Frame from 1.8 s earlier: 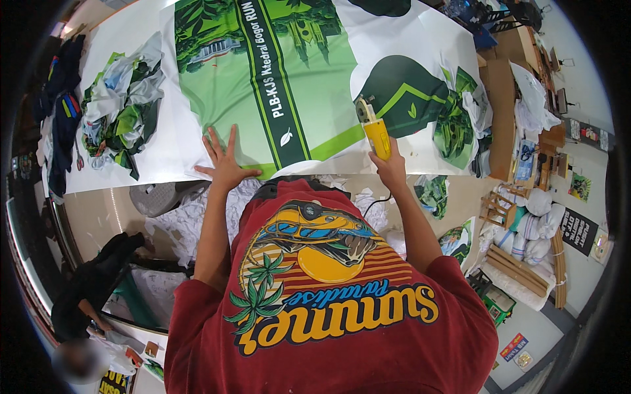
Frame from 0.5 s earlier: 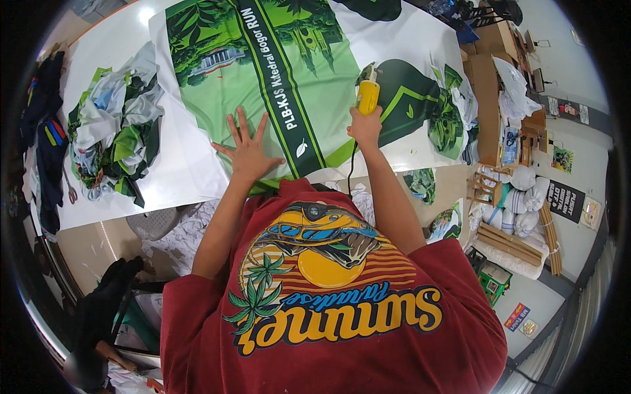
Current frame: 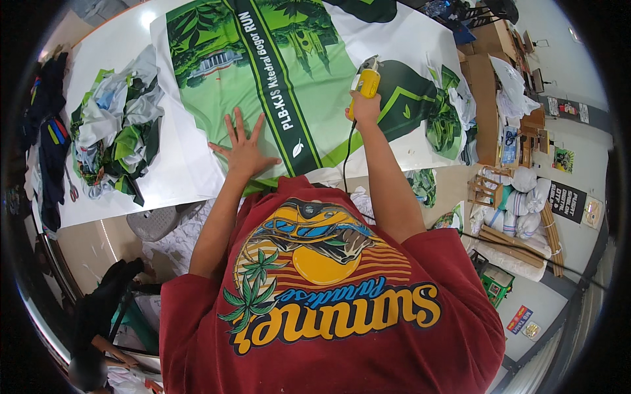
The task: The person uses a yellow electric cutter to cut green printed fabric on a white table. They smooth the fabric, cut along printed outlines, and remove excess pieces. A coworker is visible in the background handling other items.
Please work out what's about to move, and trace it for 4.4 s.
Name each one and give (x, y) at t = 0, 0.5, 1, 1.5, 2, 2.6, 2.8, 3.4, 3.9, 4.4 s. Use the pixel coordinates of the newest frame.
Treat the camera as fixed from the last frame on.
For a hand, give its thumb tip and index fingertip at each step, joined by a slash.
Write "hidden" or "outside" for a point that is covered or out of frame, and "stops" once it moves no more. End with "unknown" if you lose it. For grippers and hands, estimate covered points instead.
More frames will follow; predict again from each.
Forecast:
yellow electric cutter: (368, 82) (394, 113) (407, 148) (376, 159) (374, 152) (369, 127) (366, 115) (358, 86) (350, 64) (342, 43)
green printed jersey panel with lettering: (271, 75) (266, 80) (253, 98) (256, 111) (256, 118) (256, 118) (256, 118) (256, 118) (256, 118) (255, 107)
white fabric with dark green sleeve prints: (391, 55) (391, 55) (387, 83) (385, 89) (381, 81) stops
left hand: (277, 165)/(263, 114) (261, 170)/(250, 115) (266, 192)/(249, 154) (309, 163)/(305, 120) (318, 177)/(307, 128) stops
right hand: (351, 92)/(365, 95) (389, 132)/(391, 118) (398, 163)/(403, 150) (376, 181)/(388, 158) (374, 174)/(386, 142) (368, 150)/(381, 118) (365, 139)/(379, 106) (357, 109)/(369, 77) (351, 86)/(362, 54) (342, 65)/(354, 36)

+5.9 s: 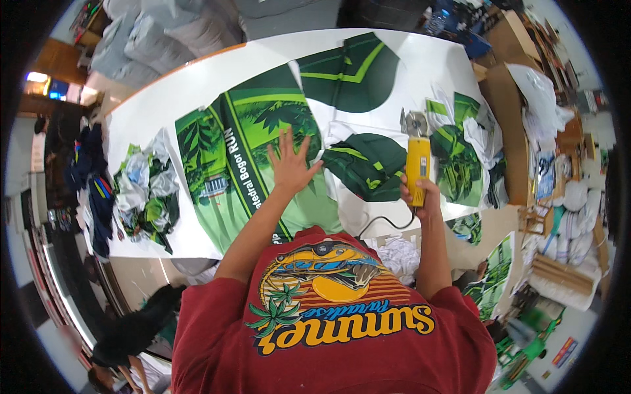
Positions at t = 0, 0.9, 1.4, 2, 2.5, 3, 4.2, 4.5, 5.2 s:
yellow electric cutter: (418, 161) (457, 217) (424, 202) (382, 222) (358, 190) (421, 194) (369, 201) (370, 201) (346, 178)
green printed jersey panel with lettering: (246, 177) (254, 159) (268, 155) (238, 157) (220, 166) (233, 179) stops
left hand: (321, 164)/(307, 136) (276, 122)/(247, 116) (241, 191)/(266, 183) (222, 92)/(209, 85) (274, 205)/(246, 185) (345, 189)/(335, 164) unknown
right hand: (418, 181)/(405, 167) (451, 234)/(444, 221) (419, 223)/(414, 207) (374, 246)/(374, 229) (356, 220)/(366, 206) (427, 220)/(433, 199) (380, 224)/(370, 192) (379, 223)/(369, 191) (358, 200)/(344, 166)

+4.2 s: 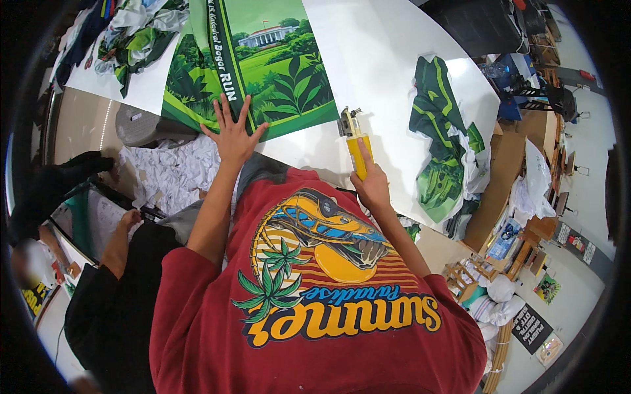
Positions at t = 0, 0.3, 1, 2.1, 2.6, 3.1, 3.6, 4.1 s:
yellow electric cutter: (357, 148) (357, 148) (351, 112) (330, 43) (321, 17) outside outside outside
right hand: (354, 176)/(363, 140) (353, 174)/(363, 138) (349, 139)/(357, 100) (331, 70)/(336, 31) (321, 42)/(326, 5) (313, 18)/outside outside outside

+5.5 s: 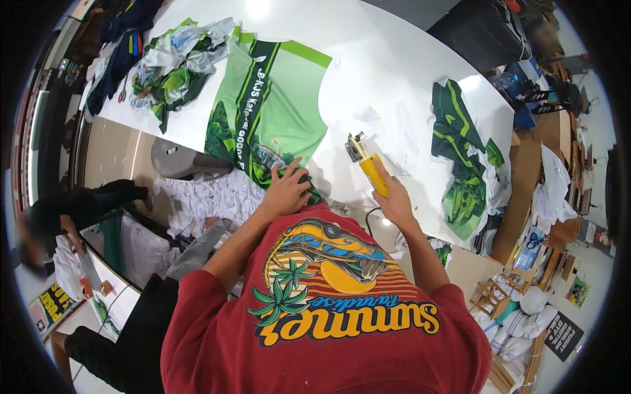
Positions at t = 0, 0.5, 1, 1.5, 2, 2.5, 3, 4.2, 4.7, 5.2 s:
yellow electric cutter: (371, 168) (355, 149) (348, 144) (342, 141) (330, 133) (325, 121) (328, 103) (337, 74) (363, 81) (409, 214)
green printed jersey panel with lettering: (261, 136) (258, 124) (258, 124) (258, 124) (258, 124) (258, 124) (258, 124) (258, 124) (261, 116) (269, 118)
left hand: (307, 196)/(308, 184) (306, 168)/(293, 131) (308, 168)/(295, 132) (306, 170)/(295, 132) (279, 131)/(269, 101) (278, 130)/(274, 98) (279, 131)/(274, 99) (279, 132)/(274, 98) (274, 133)/(269, 101) (293, 82)/(285, 61)
right hand: (375, 194)/(377, 159) (363, 176)/(359, 138) (355, 170)/(353, 132) (346, 168)/(348, 128) (329, 160)/(342, 121) (316, 145)/(339, 110) (319, 125)/(342, 94) (326, 93)/(352, 65) (350, 87)/(379, 78) (400, 223)/(422, 210)

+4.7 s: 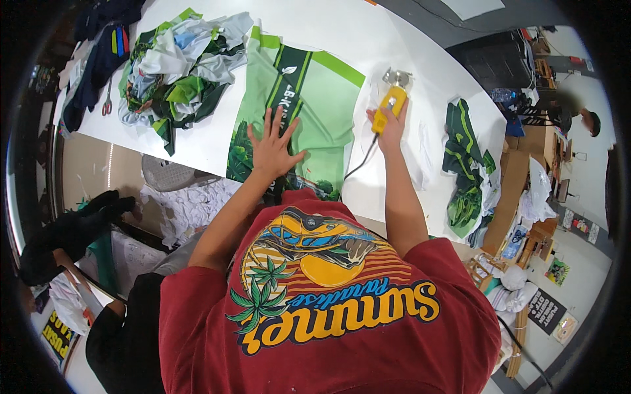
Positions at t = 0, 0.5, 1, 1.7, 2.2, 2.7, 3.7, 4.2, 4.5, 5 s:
yellow electric cutter: (391, 101) (422, 222) (424, 263) (399, 213) (389, 209) (392, 209) (405, 178) (412, 155) (405, 177) (399, 184)
green printed jersey panel with lettering: (286, 133) (291, 133) (339, 133) (335, 116) (335, 116) (335, 116) (335, 116) (331, 115) (324, 121) (322, 119)
left hand: (304, 153)/(298, 118) (320, 96)/(312, 71) (387, 112)/(397, 97) (321, 168)/(337, 136) (332, 183)/(341, 151) unknown
right hand: (381, 108)/(405, 98) (417, 231)/(431, 217) (420, 270)/(431, 261) (387, 235)/(411, 213) (376, 230)/(404, 208) (379, 227)/(407, 207) (392, 197)/(419, 175) (400, 175)/(426, 151) (395, 198)/(420, 172) (395, 208)/(412, 178)

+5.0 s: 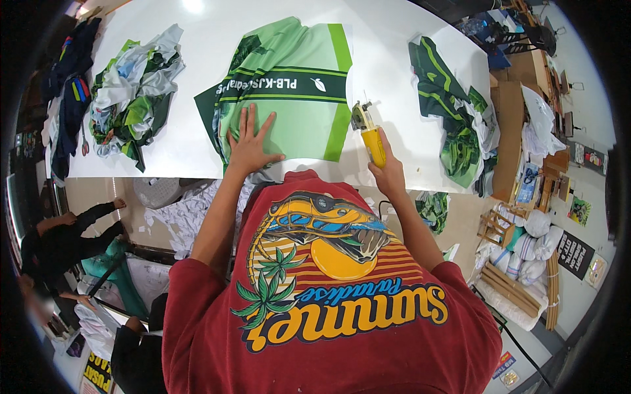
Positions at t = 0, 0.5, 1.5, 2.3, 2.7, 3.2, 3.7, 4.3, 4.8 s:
yellow electric cutter: (371, 140) (369, 133) (357, 108) (356, 90) (358, 81) (349, 122) (345, 129) (348, 116) (350, 97)
green printed jersey panel with lettering: (274, 97) (274, 97) (274, 97) (274, 97) (274, 97) (260, 100) stops
right hand: (373, 166)/(383, 130) (368, 157)/(380, 120) (349, 132)/(372, 100) (341, 111)/(374, 88) (341, 98)/(376, 78) (337, 146)/(366, 117) (334, 154)/(362, 123) (337, 140)/(364, 109) (341, 121)/(367, 89)

